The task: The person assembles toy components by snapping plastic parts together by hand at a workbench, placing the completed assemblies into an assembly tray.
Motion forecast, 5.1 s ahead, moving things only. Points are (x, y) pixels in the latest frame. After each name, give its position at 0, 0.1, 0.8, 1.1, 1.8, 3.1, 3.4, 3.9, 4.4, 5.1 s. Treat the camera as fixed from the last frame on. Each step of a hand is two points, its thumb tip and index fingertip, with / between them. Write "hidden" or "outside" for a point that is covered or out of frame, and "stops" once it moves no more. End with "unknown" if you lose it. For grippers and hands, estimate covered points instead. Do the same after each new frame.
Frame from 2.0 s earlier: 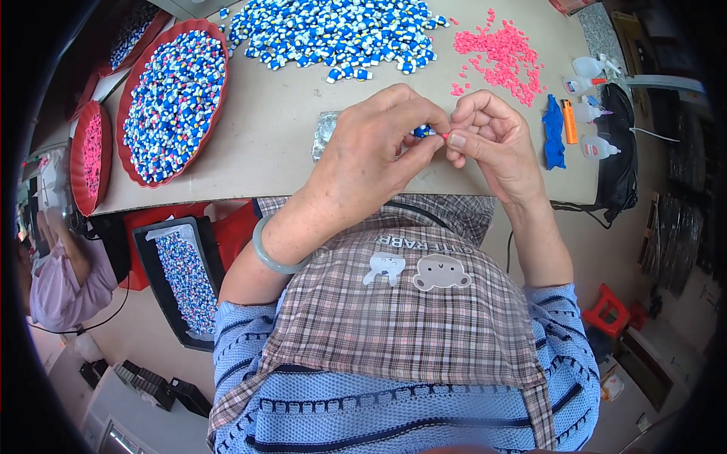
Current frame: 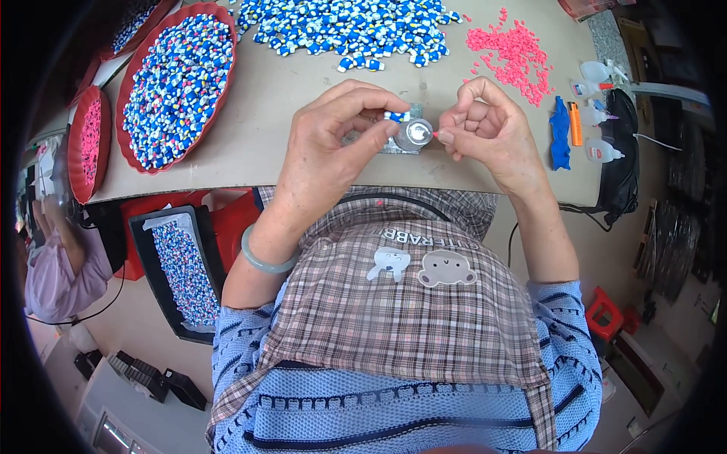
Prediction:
blue and white toy body: (398, 116) (405, 118) (421, 132) (381, 109) hidden hidden hidden hidden hidden hidden
small pink plastic part: (435, 134) (438, 133) (409, 118) (396, 112) hidden hidden hidden hidden hidden hidden
left hand: (393, 125)/(398, 104) (400, 126)/(404, 107) (417, 138)/(419, 123) (377, 117)/(380, 97) (310, 88)/(322, 72) (315, 76)/(319, 64) (304, 85)/(308, 73) stops
right hand: (438, 132)/(459, 111) (441, 132)/(463, 110) (432, 128)/(459, 111) (475, 102)/(486, 96) (466, 105)/(465, 98) (470, 95)/(468, 89) (466, 91)/(467, 87) (469, 89)/(476, 89) (470, 91)/(475, 87) (465, 94)/(467, 90)

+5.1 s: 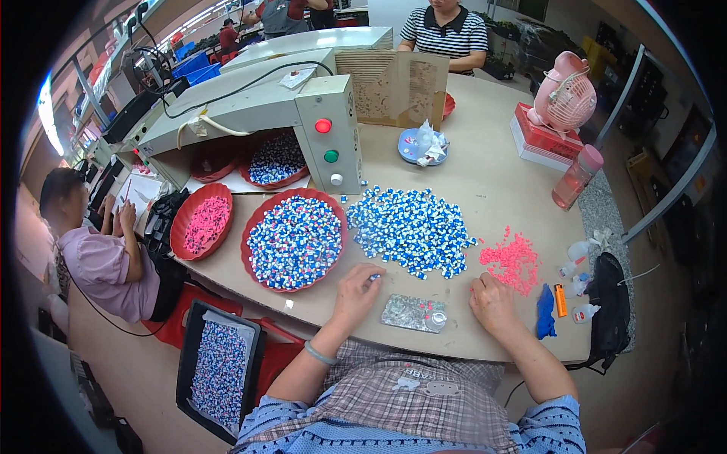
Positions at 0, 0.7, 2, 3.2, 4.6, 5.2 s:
blue and white toy body: (374, 277) (368, 273) hidden (471, 275) (475, 280) (477, 273)
left hand: (378, 280)/(382, 270) (372, 275)/(375, 267) (467, 288)/(466, 283) (484, 281)/(483, 282) (482, 283)/(480, 278) (484, 279)/(482, 275)
right hand: (477, 295)/(479, 292) (481, 289)/(483, 284) (477, 285)/(476, 284) (491, 283)/(496, 279) (486, 289)/(486, 284) (492, 284)/(492, 279)

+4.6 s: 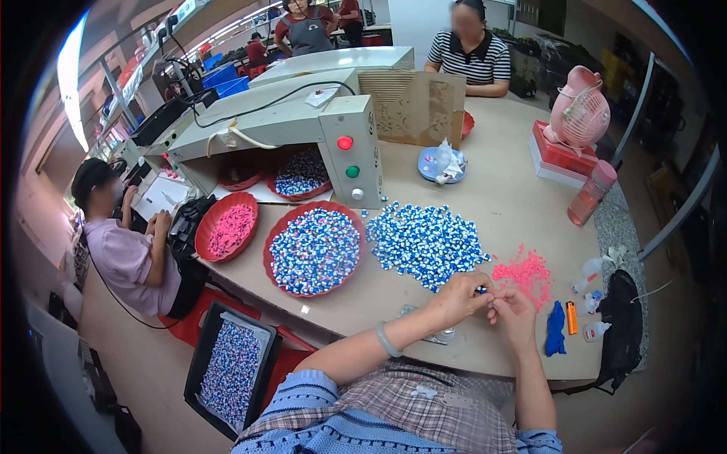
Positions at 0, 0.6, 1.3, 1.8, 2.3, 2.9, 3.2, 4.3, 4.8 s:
blue and white toy body: (482, 289) (483, 282) (469, 292) (466, 302) (461, 303) (456, 304) (454, 304) (425, 299) (426, 303)
small pink plastic part: hidden hidden hidden hidden (477, 311) (473, 310) (470, 312) (455, 329) (453, 328)
left hand: (488, 293)/(486, 287) (490, 289)/(488, 285) (480, 299)/(478, 295) (474, 311)/(473, 308) (470, 312)/(468, 309) (465, 312)/(463, 311) (462, 312)/(463, 310) (423, 301)/(431, 292) (424, 308)/(431, 294)
right hand: (493, 298)/(493, 294) (498, 294)/(498, 289) (488, 299)/(498, 289) (479, 313)/(488, 301) (476, 313)/(484, 303) (473, 313)/(481, 304) (470, 315)/(480, 303) (457, 328)/(469, 316) (458, 327)/(467, 316)

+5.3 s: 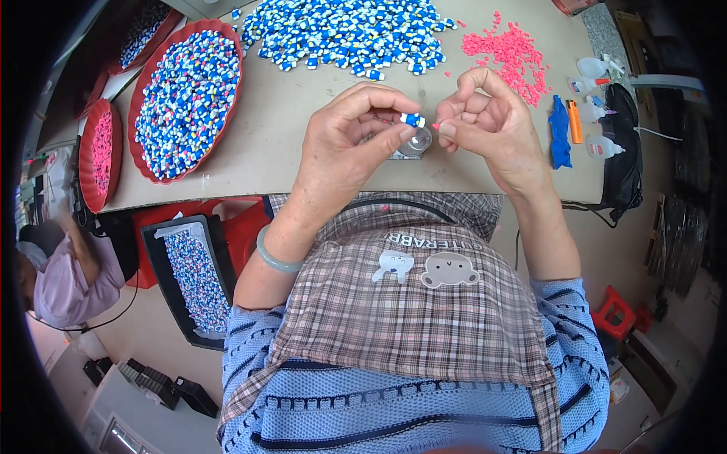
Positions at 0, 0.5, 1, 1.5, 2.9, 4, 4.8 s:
blue and white toy body: (413, 119) (418, 125) (419, 124) (222, 112) hidden hidden hidden
left hand: (412, 131)/(414, 108) (415, 133)/(419, 112) (411, 126)/(421, 116) (237, 107)/(231, 97) (414, 81)/(422, 80) (393, 98)/(403, 82) (391, 98)/(402, 79)
right hand: (445, 126)/(461, 99) (434, 126)/(455, 101) (430, 118)/(458, 100) (469, 88)/(470, 82) (495, 93)/(494, 86) (464, 99)/(454, 96) (455, 121)/(452, 108)

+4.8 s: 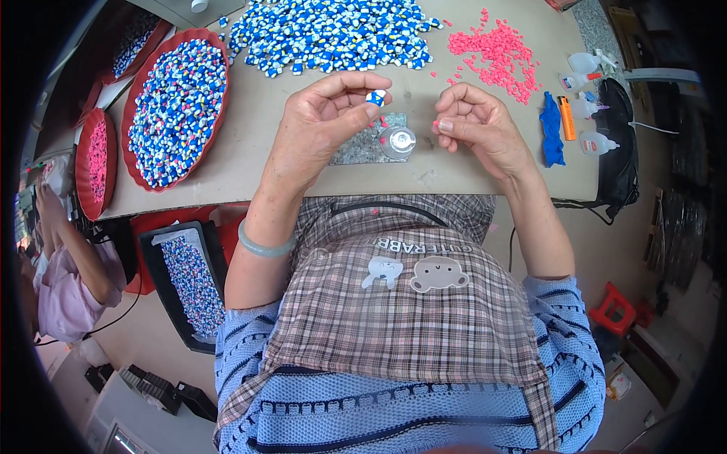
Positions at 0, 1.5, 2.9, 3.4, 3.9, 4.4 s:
blue and white toy body: (376, 98) (381, 107) (404, 130) (405, 132) hidden hidden
small pink plastic part: (437, 123) (427, 139) (416, 129) hidden hidden hidden
left hand: (374, 102)/(385, 82) (392, 119)/(408, 104) (401, 138)/(403, 119) (400, 135)/(405, 122) (180, 117)/(178, 102) (350, 83)/(365, 75)
right hand: (441, 123)/(438, 110) (433, 139)/(445, 116) (422, 132)/(445, 105) (417, 126)/(446, 110) (456, 83)/(454, 76) (446, 94)/(449, 88)

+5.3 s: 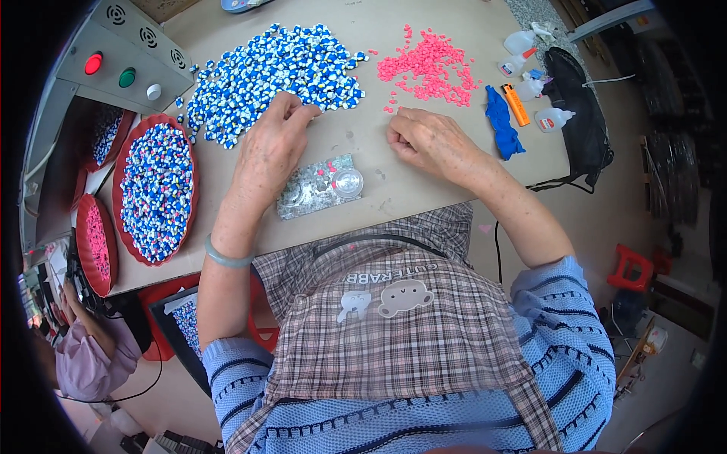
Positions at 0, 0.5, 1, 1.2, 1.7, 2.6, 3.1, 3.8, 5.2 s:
blue and white toy body: hidden (328, 124) (368, 152) (360, 148) (356, 143) (361, 157) (329, 150) (315, 161) (345, 169)
small pink plastic part: hidden hidden hidden hidden hidden hidden (374, 159) (366, 179) hidden
left hand: (298, 128)/(313, 115) (335, 126)/(340, 112) (372, 154)/(374, 140) (370, 151)/(367, 141) (366, 146)/(359, 138) (368, 164)/(362, 153) (338, 159)/(345, 139) (315, 169)/(318, 147) (342, 175)/(337, 166)
right hand: (402, 143)/(406, 139) (386, 131)/(390, 125) (384, 141)/(393, 122) (377, 141)/(386, 121) (378, 139)/(384, 124) (377, 155)/(386, 135) (378, 157)/(388, 129) (369, 177)/(377, 152) (353, 161)/(371, 138)

